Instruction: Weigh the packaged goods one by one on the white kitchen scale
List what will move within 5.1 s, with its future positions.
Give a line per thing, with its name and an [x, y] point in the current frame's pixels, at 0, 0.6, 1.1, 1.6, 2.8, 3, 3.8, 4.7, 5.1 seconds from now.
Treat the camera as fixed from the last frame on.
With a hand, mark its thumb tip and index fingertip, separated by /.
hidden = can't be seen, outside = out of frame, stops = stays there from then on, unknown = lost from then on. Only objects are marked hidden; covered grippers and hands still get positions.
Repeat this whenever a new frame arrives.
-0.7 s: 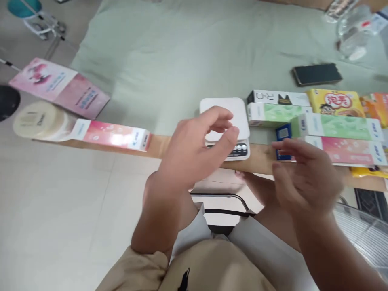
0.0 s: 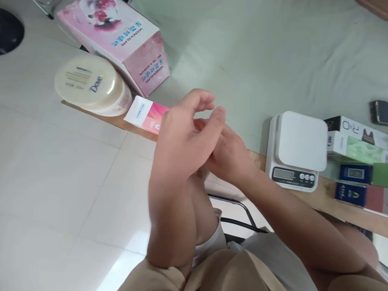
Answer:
pink and white toothpaste box: [159, 120] [378, 151] outside outside outside stops
pink floral glassware box: [116, 40] [116, 40] [116, 40] [116, 40] [116, 40] [116, 40] [122, 42] [322, 131] [338, 128]
left hand: [221, 108]/[220, 107] [353, 105]/[341, 103] outside outside/[376, 116] [296, 93]/[294, 94] [211, 71]/[234, 70] [119, 99]/[142, 75] [321, 99]/[317, 96] [380, 110]/[336, 95]
right hand: [197, 146]/[193, 133] outside outside outside outside [328, 158]/[319, 146] [134, 71]/[125, 35] [337, 167]/[355, 137] [359, 179]/outside

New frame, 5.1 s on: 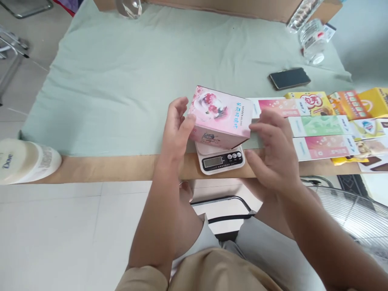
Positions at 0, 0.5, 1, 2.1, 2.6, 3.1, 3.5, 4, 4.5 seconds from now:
pink floral glassware box: [221, 118] [213, 114] [228, 95] [260, 75] [269, 79] stops
cream Dove jar: [25, 162] [25, 162] [25, 162] [25, 162] [25, 162] [25, 162] [25, 162] [34, 166] [125, 114]
left hand: [196, 111]/[192, 102] [210, 109]/[202, 85] [225, 104]/[219, 78] [258, 62]/[255, 52] [261, 57]/[261, 51] [94, 128]/[113, 137] outside outside [14, 152]/[62, 135]
right hand: [242, 151]/[243, 129] [236, 160]/[244, 125] [258, 149]/[272, 99] [347, 75]/[330, 72] unknown

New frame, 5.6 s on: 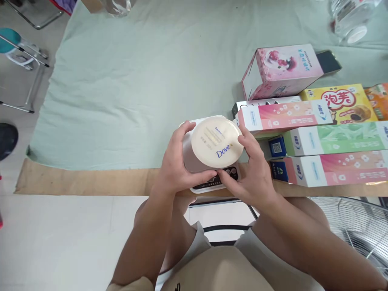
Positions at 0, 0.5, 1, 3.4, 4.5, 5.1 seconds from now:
left hand: [215, 178]/[190, 122] [220, 175]/[192, 123] [228, 178]/[199, 131] [296, 190]/[302, 184] outside outside
right hand: [219, 169]/[236, 136] [222, 166]/[237, 135] [227, 175]/[241, 144] [367, 234]/[353, 228] outside outside

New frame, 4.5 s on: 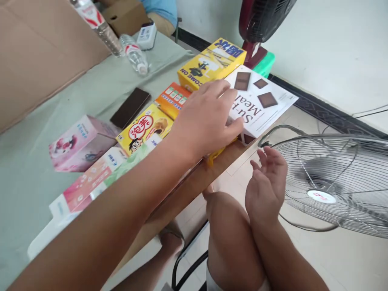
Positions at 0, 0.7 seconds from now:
white Super Meal box: [255, 99] [278, 99]
left hand: [238, 120]/[240, 107] [271, 128]/[262, 109]
right hand: [252, 170]/[268, 153] [253, 162]/[283, 136]

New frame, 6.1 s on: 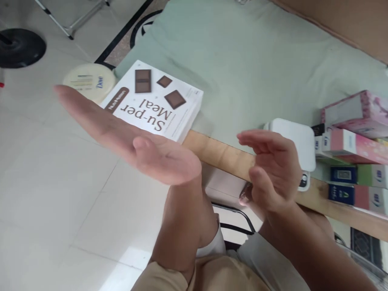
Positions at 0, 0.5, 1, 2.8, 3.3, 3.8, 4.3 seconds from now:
yellow COME ON carton: hidden outside outside outside outside [361, 93] [234, 114]
left hand: [121, 162]/[62, 112] [358, 182]/[353, 132] outside unknown
right hand: [243, 170]/[251, 138] [377, 205]/[383, 197] outside outside unknown

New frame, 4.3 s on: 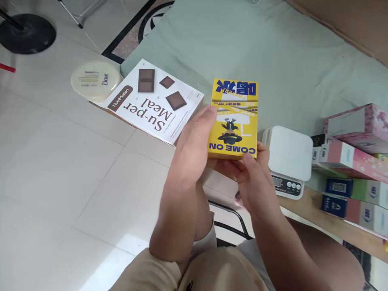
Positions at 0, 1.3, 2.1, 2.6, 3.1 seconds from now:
yellow COME ON carton: [233, 119] [221, 123] [217, 126] [215, 119] [215, 119]
left hand: [218, 103]/[232, 112] [81, 124]/[102, 139] [82, 130]/[101, 133] [56, 133]/[102, 141] unknown
right hand: [243, 150]/[246, 143] [208, 154]/[208, 138] [203, 160]/[210, 144] [217, 177]/[230, 153] [380, 219]/outside

